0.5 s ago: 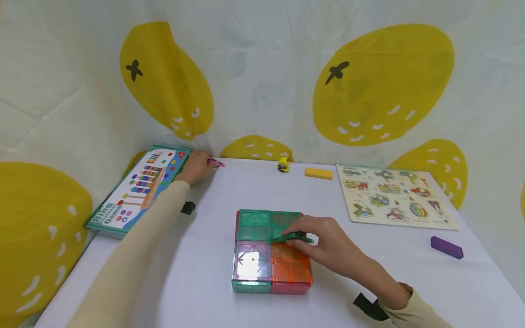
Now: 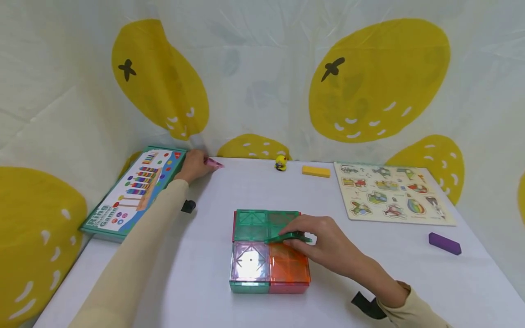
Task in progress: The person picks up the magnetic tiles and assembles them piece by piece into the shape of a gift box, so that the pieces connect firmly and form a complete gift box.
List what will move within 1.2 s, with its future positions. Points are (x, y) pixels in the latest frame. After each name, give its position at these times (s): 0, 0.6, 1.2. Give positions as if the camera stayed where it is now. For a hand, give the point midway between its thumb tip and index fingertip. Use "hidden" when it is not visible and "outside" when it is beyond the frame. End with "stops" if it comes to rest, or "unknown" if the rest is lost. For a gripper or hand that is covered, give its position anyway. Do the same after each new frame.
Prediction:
pink triangular magnetic tile: (213, 164) (221, 168) (233, 177)
left hand: (215, 166) (221, 166) (233, 176)

